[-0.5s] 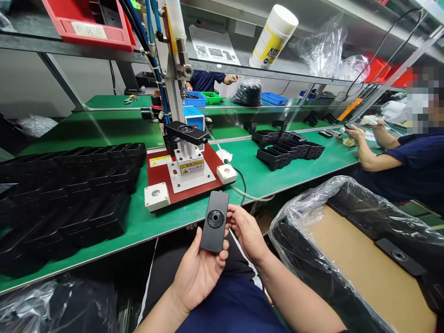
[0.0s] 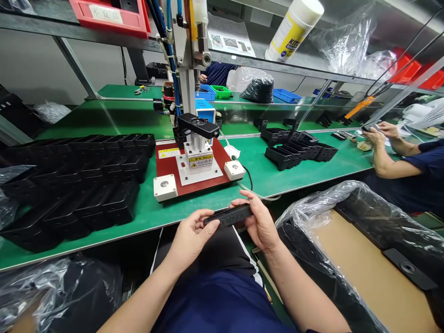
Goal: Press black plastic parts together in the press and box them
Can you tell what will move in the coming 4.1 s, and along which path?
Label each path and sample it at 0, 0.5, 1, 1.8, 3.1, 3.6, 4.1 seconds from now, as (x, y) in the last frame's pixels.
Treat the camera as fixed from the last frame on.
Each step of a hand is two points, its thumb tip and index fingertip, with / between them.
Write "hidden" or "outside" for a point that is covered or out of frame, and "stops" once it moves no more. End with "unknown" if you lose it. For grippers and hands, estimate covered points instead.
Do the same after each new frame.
black plastic tray-shaped housing: (228, 216) (215, 230) (209, 211) (201, 112) (194, 112) stops
left hand: (219, 220)/(215, 215) (222, 219)/(208, 202) (201, 201)/(199, 190) (190, 101)/(195, 101) unknown
right hand: (250, 199)/(241, 195) (226, 214)/(212, 232) (216, 224)/(214, 205) (202, 120)/(203, 119) (191, 117)/(197, 134) (187, 119)/(198, 121) (193, 114)/(200, 127)

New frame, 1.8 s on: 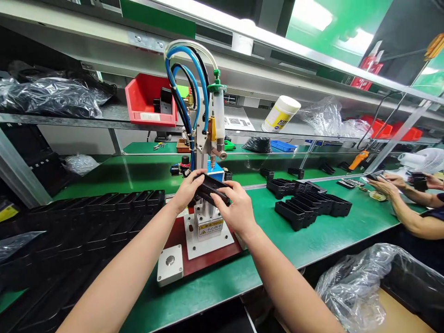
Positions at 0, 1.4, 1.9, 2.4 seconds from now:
black plastic tray-shaped housing: (213, 189) (205, 185) stops
right hand: (213, 194)/(214, 192) (203, 191)/(207, 202) (200, 192)/(209, 190) (205, 189)/(211, 196)

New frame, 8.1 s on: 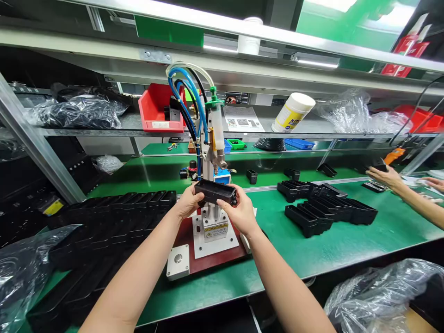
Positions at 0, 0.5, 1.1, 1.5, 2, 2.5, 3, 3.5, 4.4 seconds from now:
black plastic tray-shaped housing: (216, 191) (215, 237) (264, 281) (257, 275) (259, 283) (274, 313) (268, 307) (259, 297) (247, 296)
black L-shaped plastic bracket: (214, 202) (231, 243) (257, 307) (252, 298) (259, 309) outside outside (254, 328) (233, 306)
left hand: (205, 194)/(208, 185) (208, 250)/(201, 223) outside/(249, 275) outside/(240, 275) outside/(246, 293) outside/(259, 325) outside/(252, 321) outside/(243, 316) (227, 327)/(215, 291)
right hand: (218, 199)/(225, 185) (237, 251)/(232, 226) (270, 280)/(253, 278) (261, 289)/(247, 292) (253, 304)/(243, 319) (237, 324)/(250, 332) (239, 316)/(244, 331) (268, 296)/(251, 304) (270, 296)/(252, 293)

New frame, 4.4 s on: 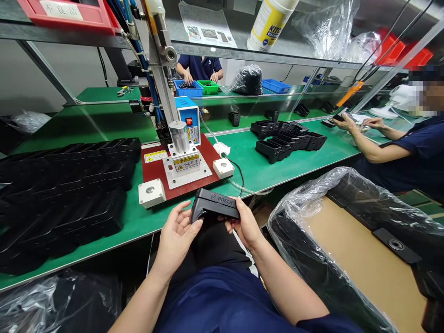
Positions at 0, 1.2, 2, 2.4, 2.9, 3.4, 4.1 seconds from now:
black plastic tray-shaped housing: (219, 201) (211, 213) (210, 214) (201, 219) (199, 220) (193, 218) (186, 216)
black L-shaped plastic bracket: (207, 209) (192, 236) (192, 240) (187, 244) (185, 243) (181, 245) (177, 247)
left hand: (201, 219)/(191, 203) (195, 215)/(211, 225) (192, 217)/(207, 222) (191, 220)/(205, 231) (186, 217)/(200, 225) (180, 221)/(195, 226) (173, 226)/(185, 232)
right hand: (238, 196)/(224, 201) (231, 204)/(221, 201) (235, 200)/(219, 203) (226, 208)/(208, 211) (212, 222)/(205, 210) (214, 226)/(212, 206) (223, 216)/(225, 222)

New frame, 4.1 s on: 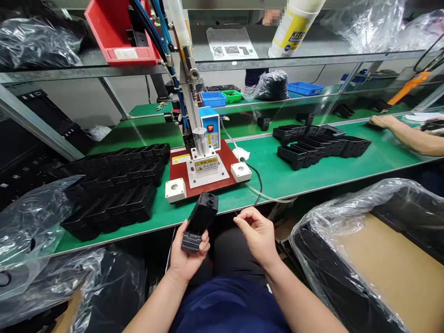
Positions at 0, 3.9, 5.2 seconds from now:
right hand: (236, 217)/(238, 223) (221, 194)/(229, 201) (172, 289)/(173, 264)

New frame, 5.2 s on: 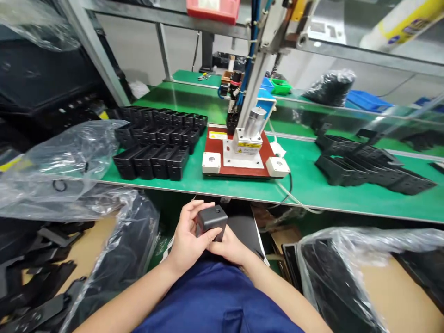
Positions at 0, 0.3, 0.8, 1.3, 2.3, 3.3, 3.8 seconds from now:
black L-shaped plastic bracket: (212, 222) (216, 225) (221, 231) (230, 234) (236, 232) (237, 228) (231, 218)
left hand: (217, 228)/(203, 204) (223, 235)/(208, 208) (225, 243)/(213, 210) (224, 248)/(218, 216) (227, 241)/(226, 216) (233, 202)/(237, 188) (225, 193)/(222, 193)
right hand: (202, 246)/(202, 226) (206, 238)/(210, 223) (217, 229)/(217, 215) (241, 215)/(234, 216) (233, 214)/(235, 210) (239, 205)/(217, 242) (239, 212)/(222, 226)

